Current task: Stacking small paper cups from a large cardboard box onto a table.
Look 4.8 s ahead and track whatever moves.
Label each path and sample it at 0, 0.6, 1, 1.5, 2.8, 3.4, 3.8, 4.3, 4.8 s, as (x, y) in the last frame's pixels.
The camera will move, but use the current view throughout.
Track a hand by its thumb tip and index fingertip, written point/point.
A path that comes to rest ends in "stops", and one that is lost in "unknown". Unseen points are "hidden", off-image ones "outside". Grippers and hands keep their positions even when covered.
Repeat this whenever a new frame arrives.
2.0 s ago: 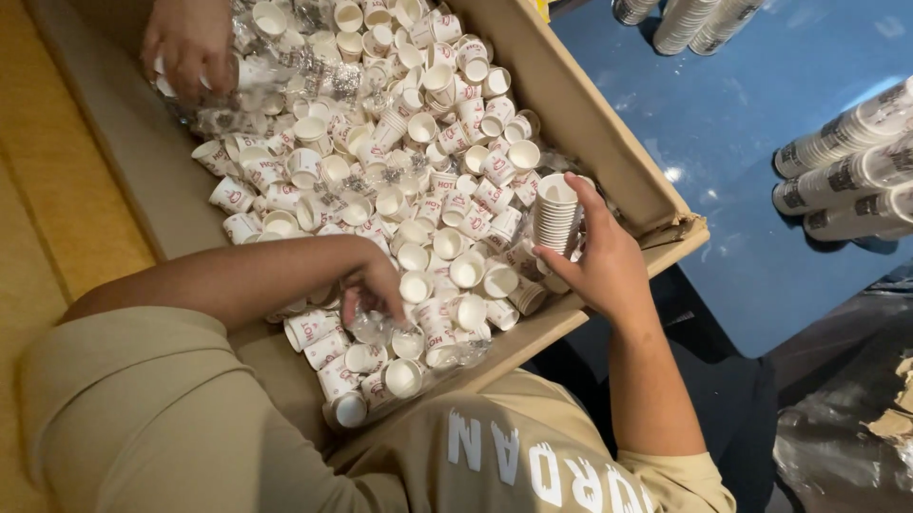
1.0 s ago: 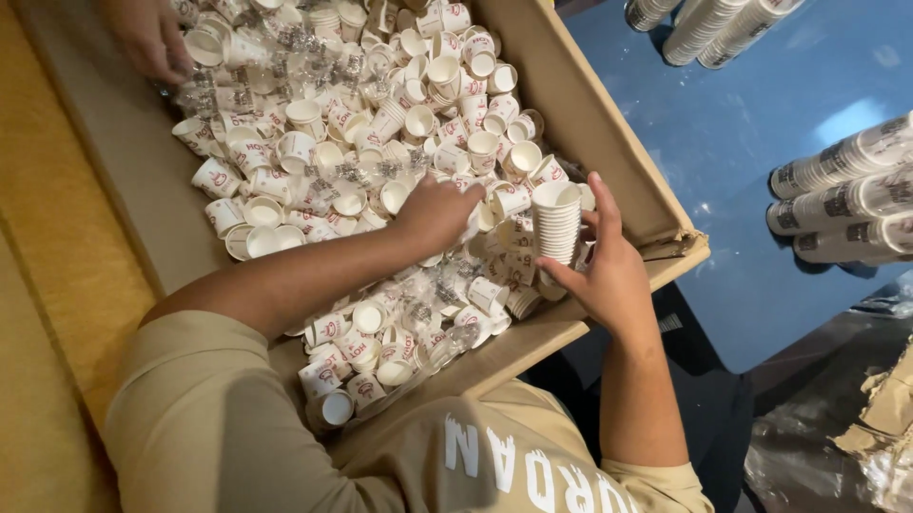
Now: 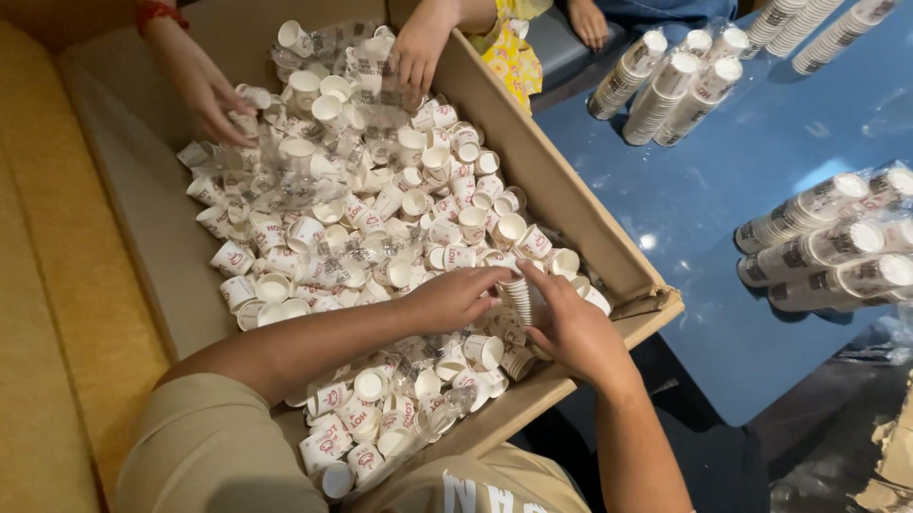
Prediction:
tall stack of paper cups: (515, 295) (546, 293) (531, 294) (570, 274) (588, 264) (575, 258) (593, 246) (626, 258) (614, 282)
clear printed plastic sleeve: hidden hidden hidden hidden (454, 398) (454, 398) (444, 402) (511, 281) (513, 259)
few nested white paper cups: hidden (469, 309) (505, 242) (583, 242) hidden hidden hidden hidden hidden
left hand: (497, 302)/(511, 277) (457, 316)/(466, 314) (492, 244)/(495, 238) (495, 247)/(498, 233) (512, 325)/(514, 255) (515, 313)/(504, 248) (458, 411)/(474, 386) (468, 210)/(465, 184) (463, 240)/(463, 247)
right hand: (528, 334)/(524, 263) (536, 326)/(558, 255) (529, 335)/(551, 251) (547, 309)/(616, 228) (571, 294)/(663, 234) (541, 300)/(645, 223) (563, 280)/(668, 219) (609, 279)/(689, 239) (591, 316)/(677, 243)

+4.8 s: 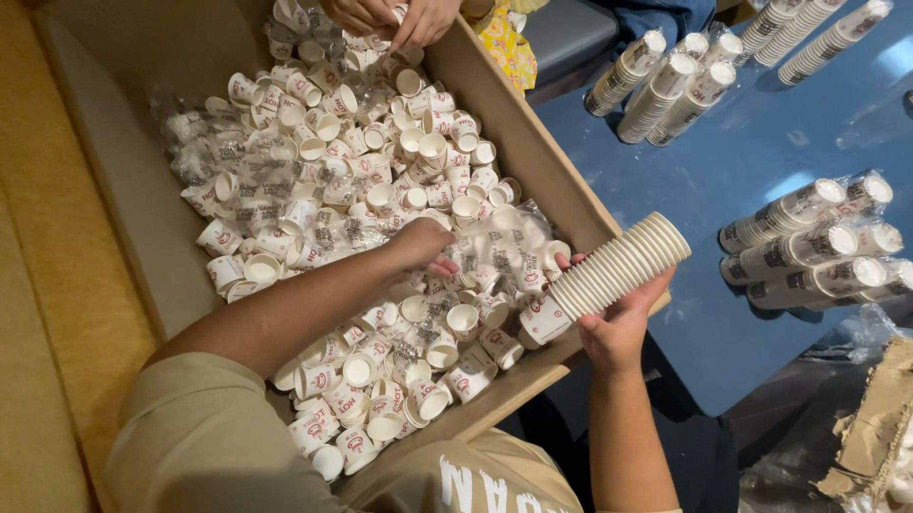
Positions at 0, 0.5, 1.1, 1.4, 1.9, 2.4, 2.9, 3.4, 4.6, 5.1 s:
tall stack of paper cups: (605, 279) (617, 260) (592, 268) (588, 271) (596, 270) (588, 279) (594, 282) (584, 276) (548, 291) (518, 280)
clear printed plastic sleeve: (502, 254) (517, 263) (517, 293) (511, 316) (505, 343) (495, 346) (504, 360) (514, 358) (486, 373) (488, 337)
left hand: (451, 234)/(451, 241) (476, 252)/(471, 255) (507, 284)/(504, 236) (494, 311)/(526, 285) (498, 320)/(500, 312) (502, 361)/(526, 291) (509, 324)/(515, 308) (507, 342)/(506, 328) (516, 344)/(523, 309) (517, 321)/(521, 266)
right hand: (582, 313)/(666, 241) (600, 282)/(684, 242) (576, 300)/(654, 235) (579, 294)/(646, 238) (576, 289)/(664, 259) (565, 300)/(670, 265) (575, 299)/(670, 267) (550, 300)/(654, 260) (525, 331)/(610, 266) (522, 340)/(566, 266)

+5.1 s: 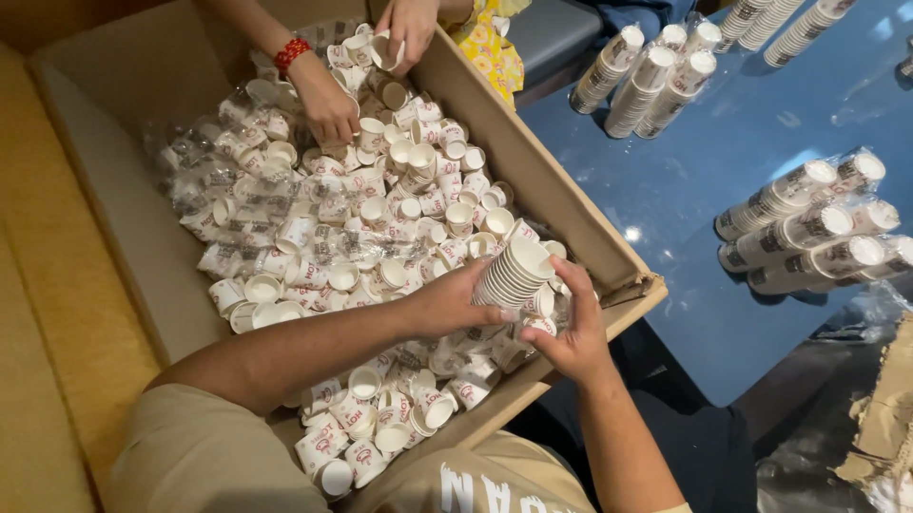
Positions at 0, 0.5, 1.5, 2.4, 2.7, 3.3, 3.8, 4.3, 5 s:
tall stack of paper cups: (511, 278) (468, 321) (501, 309) (497, 341) (498, 339) (575, 354) (576, 340) (819, 338) (827, 306)
clear printed plastic sleeve: (482, 335) (454, 337) (503, 314) (497, 341) (498, 337) (575, 354) (576, 340) (819, 338) (831, 305)
left hand: (513, 317)/(515, 264) (499, 282)/(501, 289) (506, 349)/(512, 344) (490, 309)/(484, 293) (490, 288)/(492, 266) (564, 277)/(559, 284) (551, 262)/(566, 276) (486, 214)/(503, 223) (524, 312)/(527, 299)
right hand: (519, 336)/(556, 260) (502, 321)/(501, 303) (545, 307)/(537, 303) (503, 345)/(517, 286) (504, 341)/(526, 273) (621, 262)/(599, 253) (561, 312)/(585, 278) (759, 337)/(814, 350) (666, 306)/(690, 288)

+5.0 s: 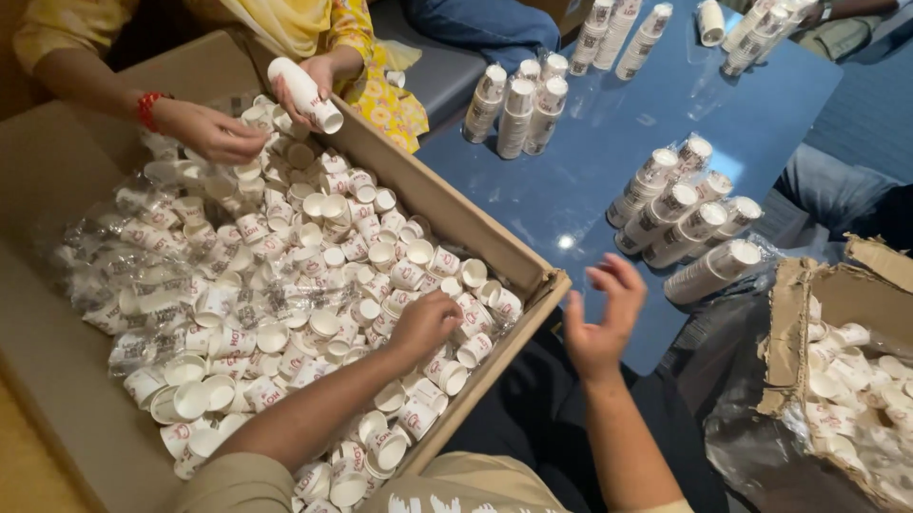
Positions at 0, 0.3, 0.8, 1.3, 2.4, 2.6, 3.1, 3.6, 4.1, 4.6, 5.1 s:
short stack of paper cups: hidden (445, 279) (483, 261) (461, 265) (454, 269) (455, 271) (443, 297) (443, 280) (445, 283) (450, 284) (429, 307)
few nested white paper cups: hidden hidden hidden hidden hidden hidden hidden (362, 225) (361, 228) (429, 253) (411, 297)
left hand: (458, 324)/(460, 311) (437, 279)/(441, 254) (427, 293)/(410, 245) (394, 313)/(385, 292) (402, 273)/(406, 262) (388, 265)/(387, 257) (430, 290)/(427, 281) (397, 261)/(372, 232) (390, 250)/(361, 213) (435, 263)/(439, 245) (423, 293)/(402, 273)
right hand: (575, 291)/(590, 271) (440, 292)/(439, 256) (472, 266)/(482, 234) (460, 278)/(467, 239) (452, 290)/(465, 240) (454, 291)/(469, 241) (455, 318)/(432, 271) (446, 306)/(447, 257) (450, 310)/(457, 256) (452, 316)/(454, 247) (451, 326)/(429, 269)

